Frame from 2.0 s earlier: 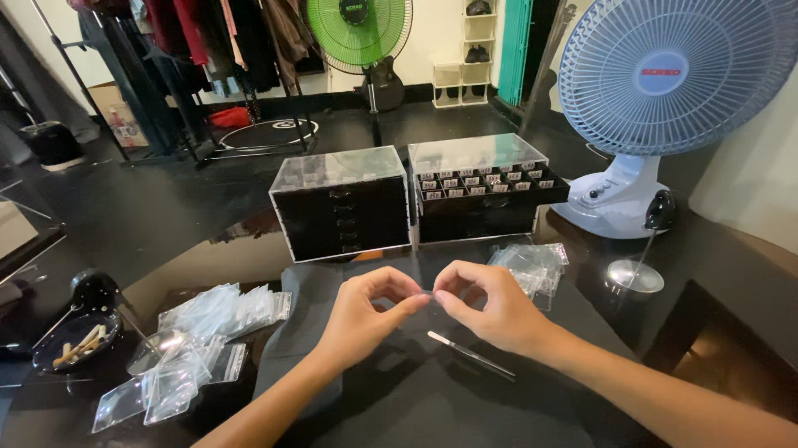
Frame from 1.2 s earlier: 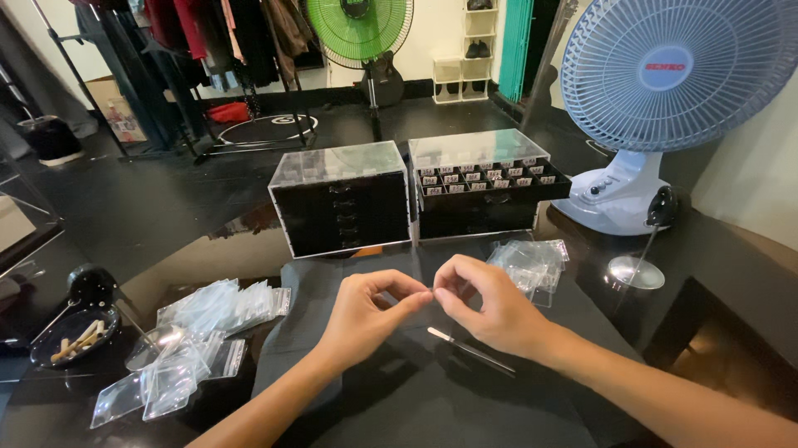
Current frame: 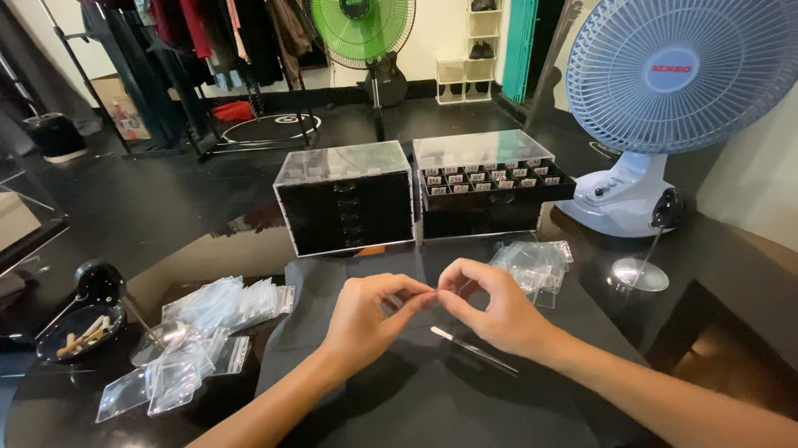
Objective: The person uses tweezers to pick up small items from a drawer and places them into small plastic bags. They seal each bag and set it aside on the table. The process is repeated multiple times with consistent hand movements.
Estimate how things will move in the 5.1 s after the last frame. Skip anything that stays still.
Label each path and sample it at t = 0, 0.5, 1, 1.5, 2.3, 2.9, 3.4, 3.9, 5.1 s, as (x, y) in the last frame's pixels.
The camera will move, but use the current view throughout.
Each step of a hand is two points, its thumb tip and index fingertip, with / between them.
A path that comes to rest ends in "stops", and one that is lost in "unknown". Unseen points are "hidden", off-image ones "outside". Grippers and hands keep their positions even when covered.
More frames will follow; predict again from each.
metal tweezers: (475, 350) (475, 350) (475, 350) (475, 350) (475, 350) (475, 350) (475, 350) (475, 350) (536, 175)
small clear zip bag: (436, 294) (478, 274) hidden hidden hidden hidden hidden hidden hidden
small clear zip bag: hidden hidden hidden (410, 287) (430, 286) (427, 328) (439, 310) (434, 313) (398, 286)
left hand: (433, 299)/(434, 299) (317, 246)/(317, 244) (215, 276)/(202, 276) (407, 283)/(417, 271) (416, 283)/(428, 290) (408, 291)/(433, 309) (418, 299)/(428, 314) (444, 326)/(432, 302) (412, 297)/(404, 263)
right hand: (439, 294)/(441, 301) (479, 266)/(474, 261) (481, 267)/(474, 251) (439, 300)/(429, 288) (439, 300)/(443, 303) (438, 312)/(447, 336) (449, 301)/(460, 318) (434, 306)/(441, 310) (536, 174)/(539, 180)

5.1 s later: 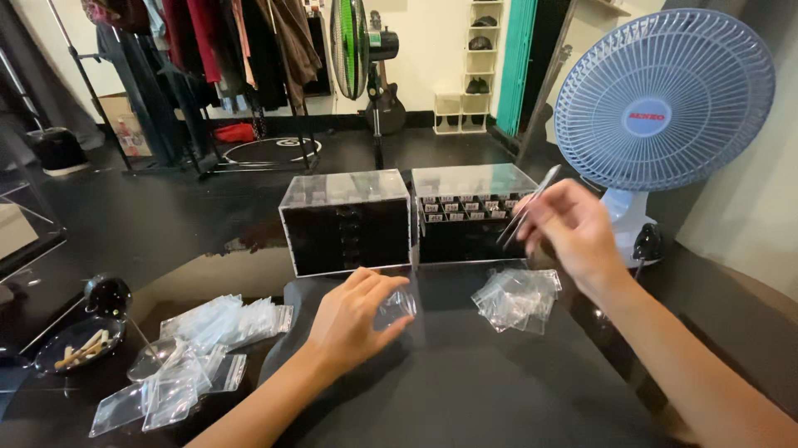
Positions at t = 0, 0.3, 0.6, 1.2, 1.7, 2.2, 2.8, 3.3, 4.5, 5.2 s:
metal tweezers: (529, 205) (539, 187) (534, 195) (530, 200) (530, 202) (529, 202) (515, 212) (465, 267) (463, 354) (463, 354)
small clear zip bag: (398, 306) (399, 307) (399, 312) (400, 312) (400, 312) (400, 312) (403, 310) (406, 312) (430, 317) (427, 314)
left hand: (411, 317)/(404, 284) (413, 320)/(406, 286) (413, 325)/(407, 292) (416, 327)/(411, 294) (415, 327)/(410, 295) (416, 327)/(411, 295) (418, 323)/(412, 293) (429, 336)/(411, 304) (427, 318)/(424, 323) (423, 316)/(424, 319)
right hand: (528, 205)/(531, 211) (541, 188)/(570, 158) (531, 196)/(548, 189) (535, 195)/(557, 197) (535, 196)/(556, 196) (535, 196)/(556, 197) (527, 203)/(550, 200) (466, 261)/(477, 253) (437, 313)/(440, 321) (431, 314)/(434, 321)

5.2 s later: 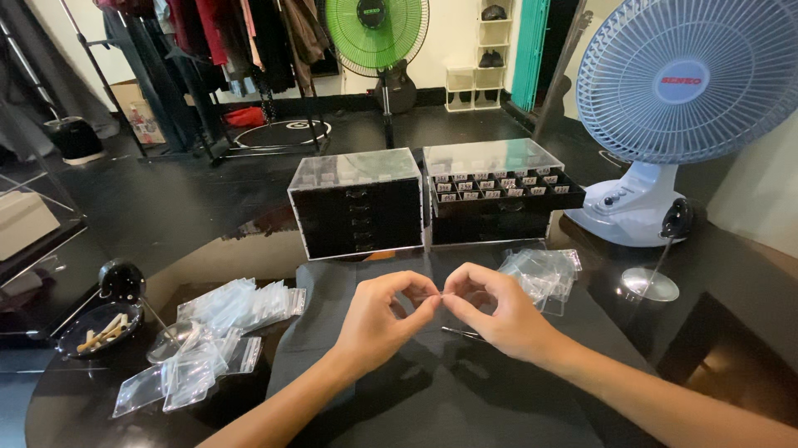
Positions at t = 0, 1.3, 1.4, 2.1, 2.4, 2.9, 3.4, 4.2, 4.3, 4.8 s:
small clear zip bag: (440, 297) (510, 286) hidden hidden hidden hidden hidden hidden hidden hidden
small clear zip bag: hidden hidden hidden (256, 265) (422, 295) (447, 305) (445, 327) (444, 311) (442, 306) (435, 297)
left hand: (436, 300)/(438, 302) (212, 297)/(220, 294) (202, 292)/(210, 287) (267, 282)/(256, 262) (428, 299)/(427, 290) (453, 308)/(448, 310) (448, 314)/(440, 312) (453, 333)/(453, 290) (452, 323)/(450, 285) (442, 315)/(445, 279)
right hand: (445, 298)/(448, 304) (517, 269)/(519, 245) (500, 276)/(503, 252) (474, 290)/(473, 286) (451, 303)/(441, 298) (451, 298)/(448, 310) (444, 316)/(441, 319) (448, 308)/(454, 310) (452, 303)/(465, 305) (460, 291)/(461, 293)

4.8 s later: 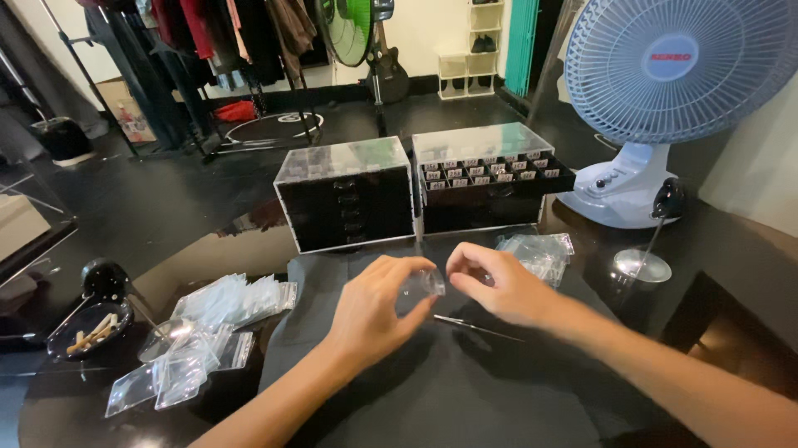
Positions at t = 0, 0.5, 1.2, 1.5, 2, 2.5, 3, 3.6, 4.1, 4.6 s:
metal tweezers: (478, 329) (500, 251) (526, 159) (532, 152) (522, 160) (484, 216) (495, 334) stops
small clear zip bag: (423, 286) (395, 262) (418, 284) (417, 285) (414, 282) (415, 278) (424, 274) (431, 283) stops
left hand: (431, 304)/(432, 267) (412, 275)/(400, 255) (430, 301)/(426, 271) (430, 303)/(428, 273) (428, 298)/(423, 271) (431, 297)/(412, 269) (429, 288)/(416, 275) (427, 288)/(425, 299) stops
right hand: (449, 279)/(450, 281) (486, 251)/(483, 252) (524, 153)/(531, 156) (529, 149)/(535, 149) (529, 150)/(539, 151) (482, 203)/(480, 205) (441, 282)/(436, 279) (437, 285)/(442, 288) (439, 285)/(440, 290) (431, 281)/(442, 287)

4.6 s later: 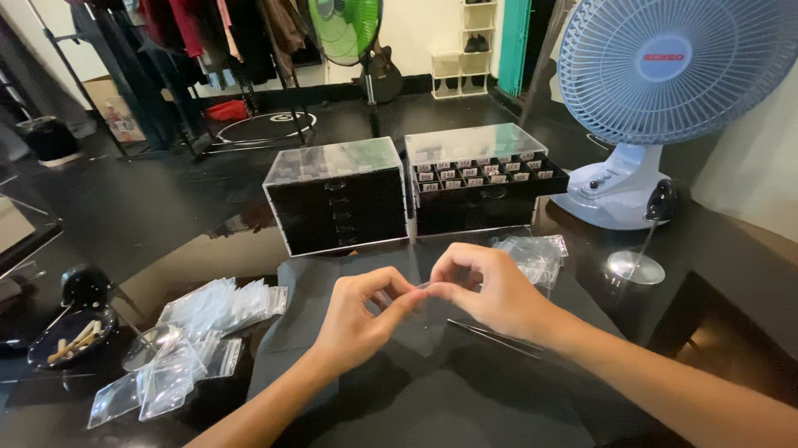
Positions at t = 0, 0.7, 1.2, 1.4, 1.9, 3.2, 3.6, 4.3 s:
small clear zip bag: (424, 286) (496, 277) hidden hidden hidden hidden hidden hidden
small clear zip bag: hidden hidden hidden hidden hidden (220, 286) (416, 286) (426, 277)
left hand: (423, 293)/(417, 306) (190, 301)/(198, 291) (194, 311)/(193, 293) (194, 308)/(195, 296) (193, 299)/(190, 292) (213, 280)/(207, 271) (396, 277)/(402, 269) (432, 281)/(440, 281)
right hand: (424, 288)/(436, 294) (510, 274)/(492, 259) (473, 294)/(464, 283) (474, 295)/(469, 288) (469, 299)/(476, 296) (466, 297)/(473, 295) (443, 283)/(440, 291) (436, 278)/(441, 296)

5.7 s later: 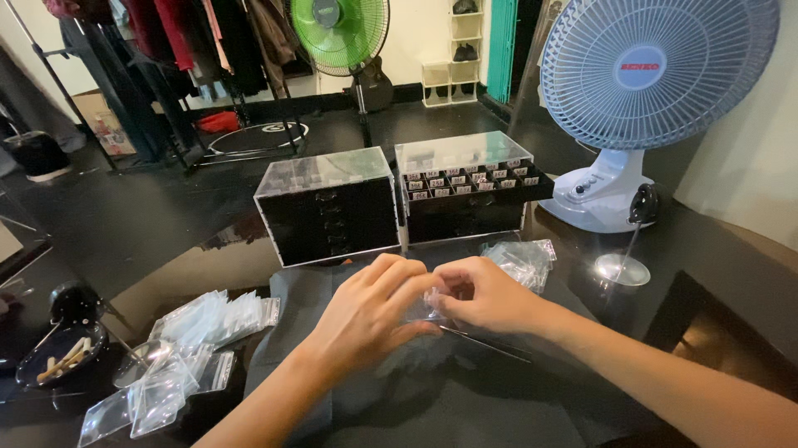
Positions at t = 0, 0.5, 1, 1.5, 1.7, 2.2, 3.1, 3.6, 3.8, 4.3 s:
metal tweezers: (484, 343) (484, 343) (478, 328) (521, 163) (523, 163) (521, 166) (520, 169) (467, 215) (450, 239) (453, 343)
small clear zip bag: (431, 304) (399, 280) (390, 275) (397, 278) (397, 281) (402, 283) (403, 287) (402, 282) (404, 282) (396, 279)
left hand: (444, 332)/(438, 285) (404, 289)/(403, 266) (402, 281)/(396, 261) (407, 286)/(402, 264) (409, 286)/(402, 266) (413, 291)/(406, 271) (414, 296)/(408, 272) (413, 293)/(407, 269) (414, 292)/(410, 269) (393, 265)/(392, 271)
right hand: (427, 298)/(444, 310) (460, 342)/(468, 334) (468, 319)/(463, 319) (527, 156)/(538, 152) (517, 166)/(524, 168) (518, 166)/(530, 172) (526, 163)/(537, 171) (474, 212)/(480, 210) (453, 235)/(459, 234) (437, 318)/(430, 313)

